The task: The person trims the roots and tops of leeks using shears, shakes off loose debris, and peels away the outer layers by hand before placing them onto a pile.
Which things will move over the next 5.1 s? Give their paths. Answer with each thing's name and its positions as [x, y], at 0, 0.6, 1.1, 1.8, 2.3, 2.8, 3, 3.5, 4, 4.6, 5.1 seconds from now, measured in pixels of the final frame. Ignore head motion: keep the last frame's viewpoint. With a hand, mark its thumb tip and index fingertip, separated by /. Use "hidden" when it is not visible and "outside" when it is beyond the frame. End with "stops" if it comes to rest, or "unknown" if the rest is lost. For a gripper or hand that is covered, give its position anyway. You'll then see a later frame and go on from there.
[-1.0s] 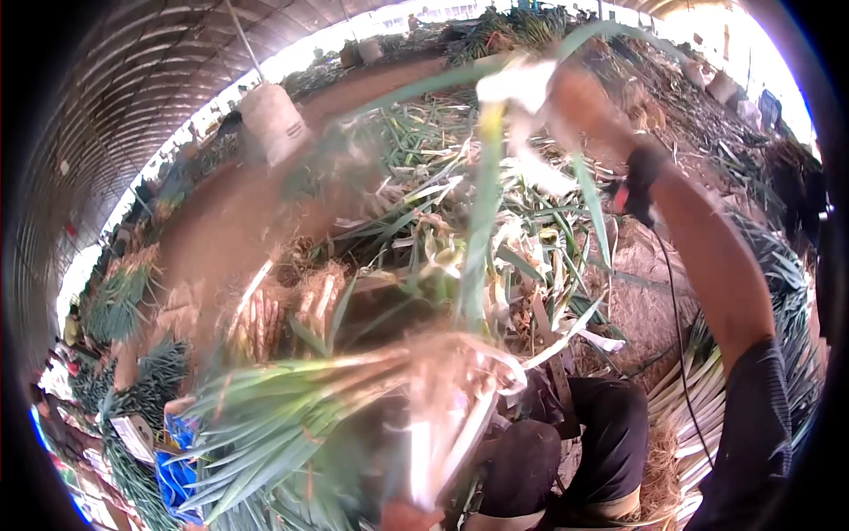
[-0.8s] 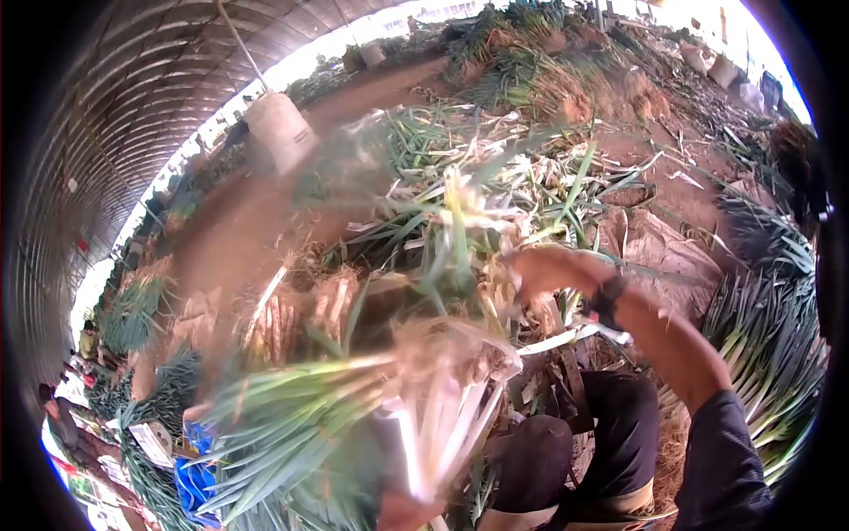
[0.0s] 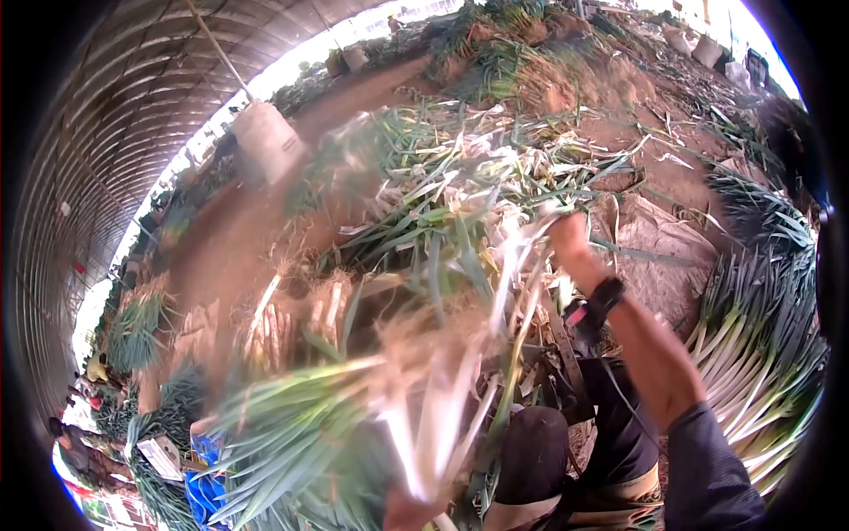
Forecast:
handful of long outer leek leaves: hidden hidden hidden hidden hidden hidden [486, 306] [462, 338] [448, 457] [488, 118] [469, 238]
left hand: [430, 509]/[424, 468] [452, 497]/[443, 484] [443, 512]/[443, 495] [430, 503]/[418, 485] [422, 493]/[413, 479] [411, 490]/[405, 477] [401, 495]/[395, 482] outside/[359, 521] [395, 513]/[389, 501] outside/[381, 517] [376, 528]/[383, 523]
right hand: [538, 226]/[536, 235] [480, 381]/[469, 368] [487, 394]/[484, 391] [539, 276]/[541, 277] [532, 306]/[517, 293] [495, 381]/[480, 373] [497, 327]/[485, 326] [458, 330]/[441, 316] [431, 440]/[408, 409] [508, 82]/[503, 58] [442, 321]/[431, 308]

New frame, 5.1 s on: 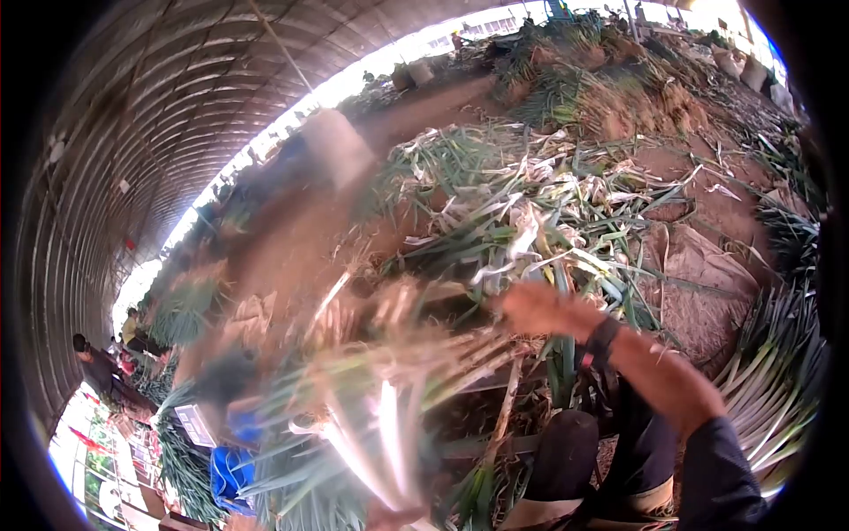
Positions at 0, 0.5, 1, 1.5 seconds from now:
left hand: [412, 505]/[419, 502] [424, 504]/[425, 499] [483, 489]/[455, 467] [498, 490]/[469, 466]
right hand: [504, 320]/[496, 308] [555, 243]/[563, 254] [495, 396]/[501, 368] [568, 267]/[550, 243]

